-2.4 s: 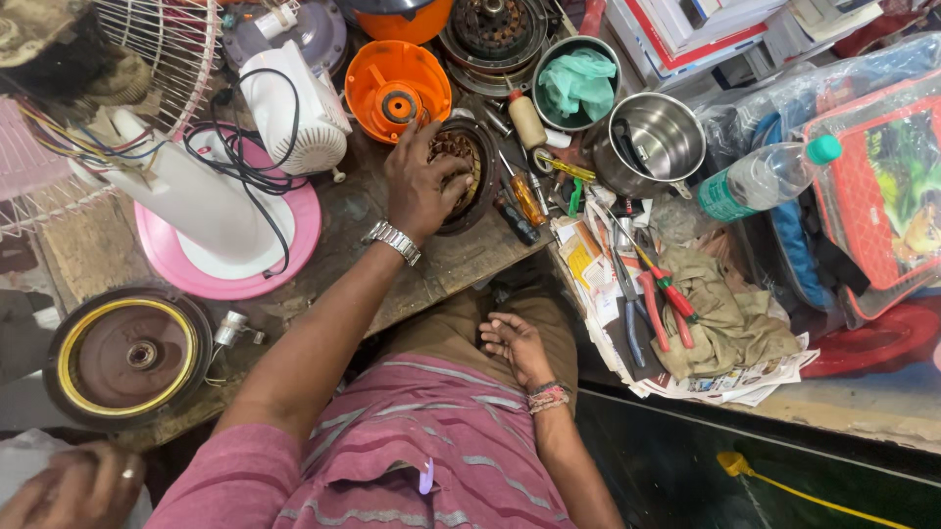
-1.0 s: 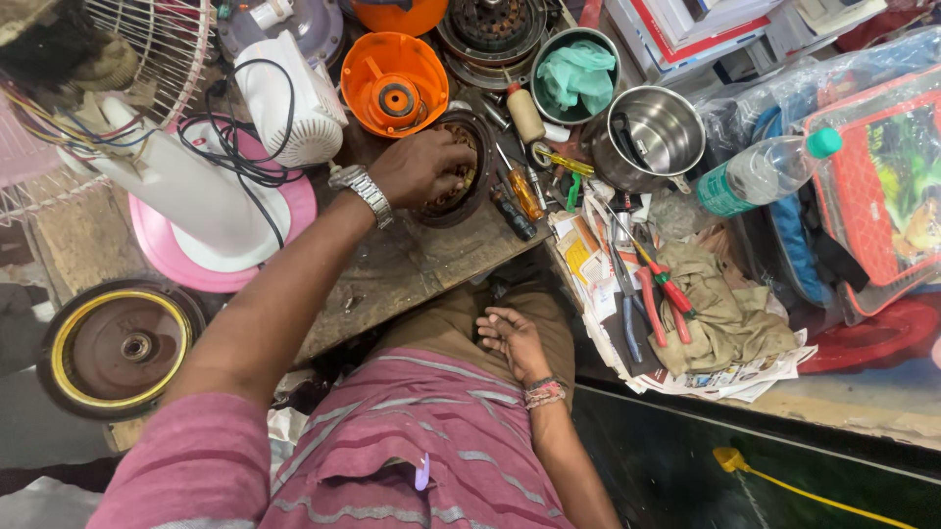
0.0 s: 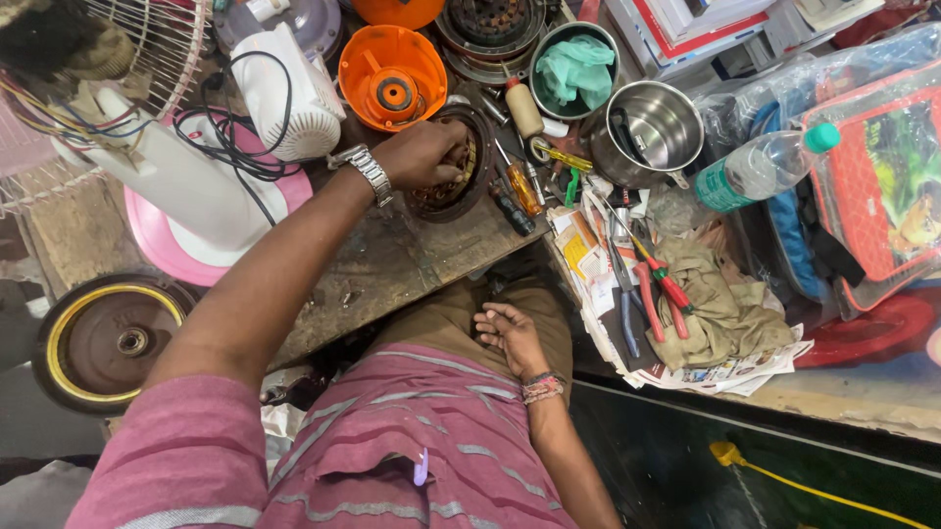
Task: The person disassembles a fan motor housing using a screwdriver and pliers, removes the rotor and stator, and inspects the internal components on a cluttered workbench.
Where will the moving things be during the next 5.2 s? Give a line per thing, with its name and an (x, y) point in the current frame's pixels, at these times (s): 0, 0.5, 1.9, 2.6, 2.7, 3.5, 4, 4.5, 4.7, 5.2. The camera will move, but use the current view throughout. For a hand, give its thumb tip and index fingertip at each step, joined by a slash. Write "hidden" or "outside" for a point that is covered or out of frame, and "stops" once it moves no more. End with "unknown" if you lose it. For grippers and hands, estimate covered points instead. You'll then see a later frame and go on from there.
left hand: (459, 178)/(449, 153) (465, 166)/(452, 148) (443, 156)/(438, 152) (458, 185)/(454, 170) (457, 183)/(452, 168) (477, 184)/(466, 173) (464, 169)/(455, 168) (445, 162)/(441, 157) (450, 168)/(445, 165) (462, 172)/(454, 174)

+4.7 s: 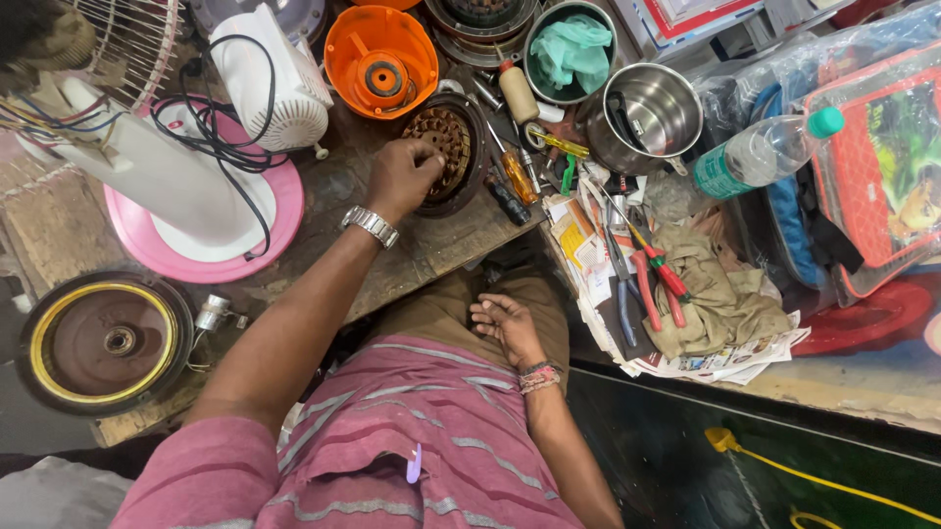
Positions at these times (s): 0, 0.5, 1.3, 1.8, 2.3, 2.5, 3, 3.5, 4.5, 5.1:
maroon fan motor housing with copper stator: (440, 153) (440, 149) (440, 153) (442, 153) (441, 152) (442, 154) (451, 173) (452, 173) (438, 153) (438, 153)
left hand: (441, 156)/(436, 154) (453, 161)/(446, 163) (433, 158)/(435, 152) (433, 183)/(446, 169) (428, 191)/(447, 177) (429, 192)/(443, 181) (432, 175)/(430, 151) (449, 196)/(439, 165) (340, 180)/(346, 161) (328, 190)/(324, 182)

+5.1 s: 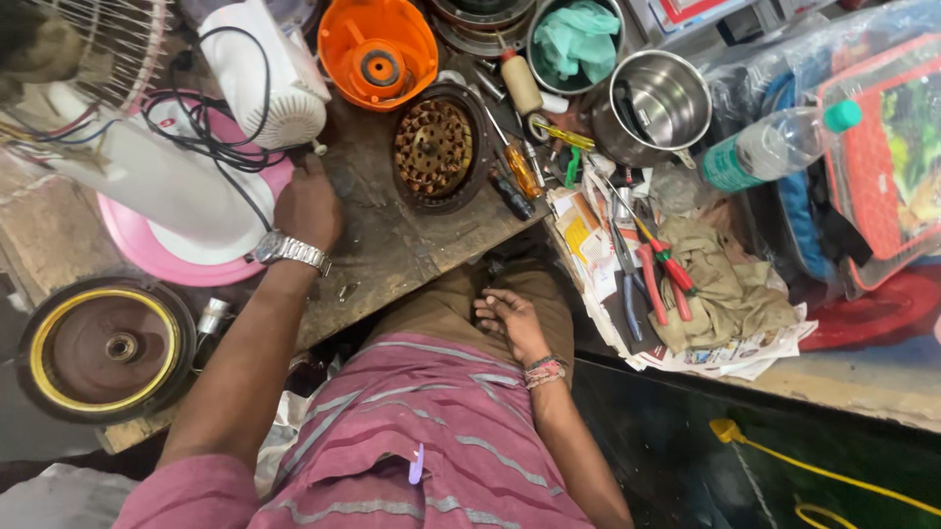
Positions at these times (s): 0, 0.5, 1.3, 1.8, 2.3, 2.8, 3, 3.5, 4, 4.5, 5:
maroon fan motor housing with copper stator: (440, 147) (442, 147) (456, 161) (381, 180) (390, 185) (393, 189) (387, 185) (397, 181) (393, 177) (402, 181) (405, 179)
left hand: (330, 186)/(325, 177) (429, 146)/(417, 133) (509, 139)/(490, 114) (385, 132)/(371, 89) (397, 139)/(396, 103) (400, 143)/(396, 100) (387, 128)/(388, 88) (397, 116)/(395, 76) (419, 131)/(405, 83) (418, 128)/(409, 94) (421, 130)/(417, 91)
right hand: (491, 300)/(484, 292) (493, 299)/(487, 291) (498, 300)/(492, 292) (496, 273)/(495, 264) (434, 211)/(449, 192) (475, 183)/(454, 219) (466, 195)/(458, 213) (445, 192)/(455, 168) (444, 191)/(449, 174) (447, 190)/(455, 172) (449, 192)/(458, 175)

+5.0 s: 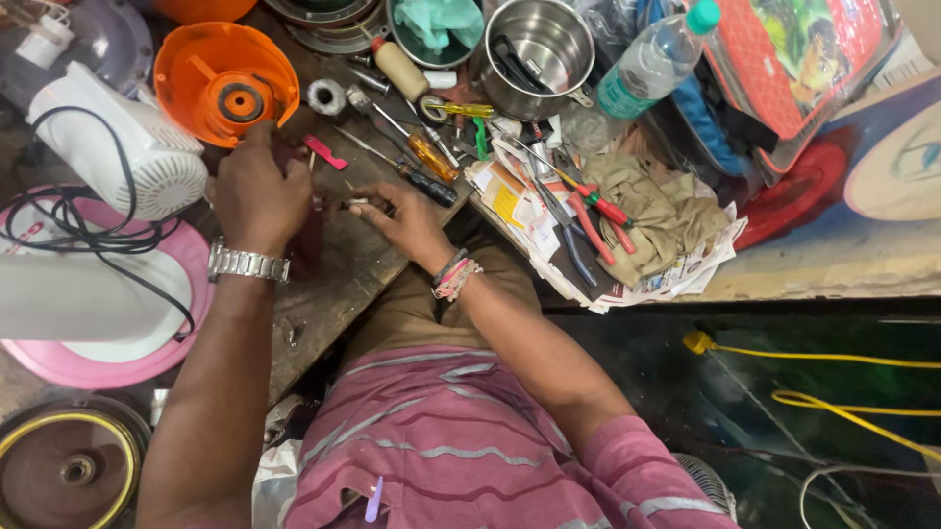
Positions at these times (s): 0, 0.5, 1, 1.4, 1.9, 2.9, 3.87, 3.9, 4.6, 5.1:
red-handled pliers: (585, 209) (585, 209) (585, 209) (585, 209) (594, 201) (555, 201) (405, 299) (404, 299) (363, 267) (351, 249)
long screwdriver with red and green handle: (594, 198) (594, 198) (603, 199) (528, 184) (466, 197) stops
left hand: (296, 163)/(274, 123) (297, 166)/(275, 126) (305, 175)/(281, 134) (291, 172)/(264, 134) (307, 169)/(286, 129) (307, 160)/(277, 119) (308, 161)/(245, 97) (307, 160)/(245, 97) (302, 161)/(249, 105) (304, 162)/(249, 104)
right hand: (355, 211)/(359, 190) (446, 213)/(448, 195) (614, 214)/(615, 195) (540, 197)/(540, 178) (612, 226)/(619, 210) (557, 232)/(558, 211) (418, 338)/(393, 316) (417, 337)/(393, 315) (389, 305)/(346, 272) (370, 258)/(338, 266)

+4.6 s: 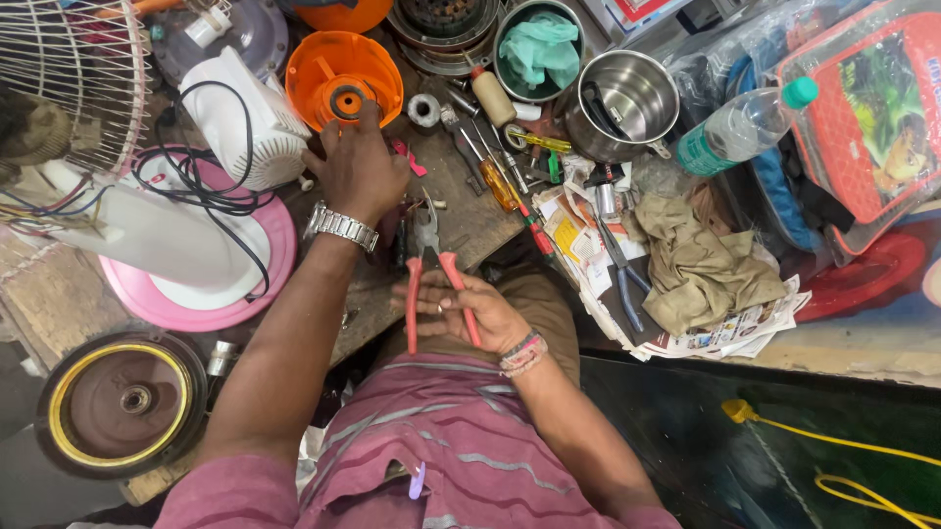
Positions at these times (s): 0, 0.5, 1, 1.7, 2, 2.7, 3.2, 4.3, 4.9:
red-handled pliers: (431, 264) (421, 246) (422, 246) (445, 239) (488, 225) (473, 227) (473, 227) (438, 194) (445, 202)
black-handled screwdriver: (401, 238) (401, 238) (401, 238) (401, 238) (401, 238) (401, 238) (422, 222) (463, 187) (463, 187)
left hand: (399, 159)/(367, 103) (400, 160)/(367, 102) (396, 154)/(365, 101) (388, 155)/(359, 102) (378, 149)/(352, 95) (374, 151)/(350, 99) (377, 153)/(360, 105) (390, 166)/(375, 115) (386, 169)/(368, 129)
right hand: (447, 304)/(412, 266) (437, 258)/(405, 260) (439, 254)/(420, 283) (439, 257)/(432, 252) (477, 260)/(497, 215) (419, 241)/(423, 223) (417, 263)/(422, 235) (455, 244)/(439, 209) (507, 325)/(510, 300)

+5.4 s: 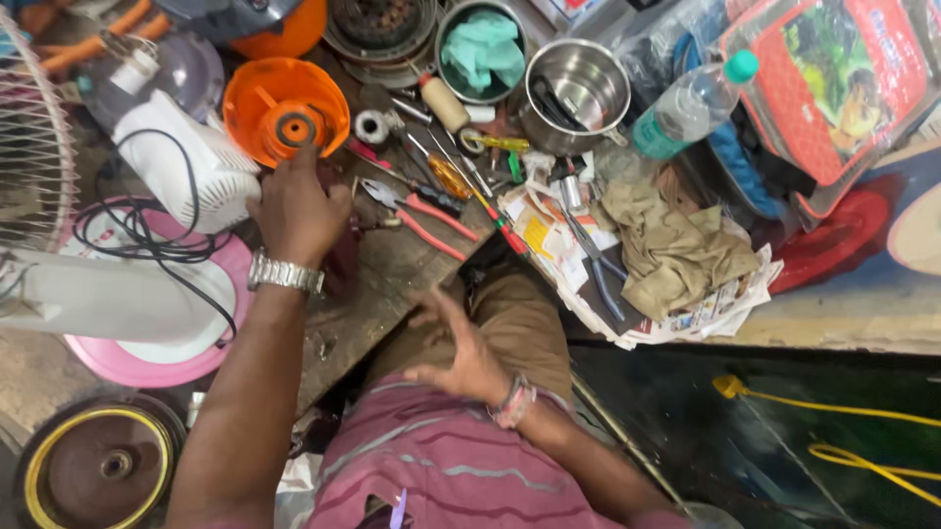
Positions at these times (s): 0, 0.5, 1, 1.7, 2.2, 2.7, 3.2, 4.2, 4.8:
khaki rag: (673, 248) (673, 248) (673, 248) (673, 248) (692, 238) (700, 221) (697, 271) stops
steel pot: (573, 94) (573, 94) (573, 94) (573, 94) (573, 94) (573, 94) (568, 94) (671, 224) (671, 224)
left hand: (334, 189)/(314, 153) (324, 184)/(306, 150) (346, 186)/(324, 145) (339, 181)/(328, 150) (342, 188)/(332, 155) (339, 190)/(326, 153) (333, 190)/(318, 153) (324, 187)/(303, 145) (311, 190)/(286, 148)
right hand: (411, 373)/(435, 281) (414, 420)/(399, 336) (401, 352)/(450, 357) (414, 358)/(415, 337) (634, 244)/(662, 219) (680, 259)/(709, 237) (549, 156)/(572, 118) (623, 257)/(624, 244) (435, 334)/(431, 313)

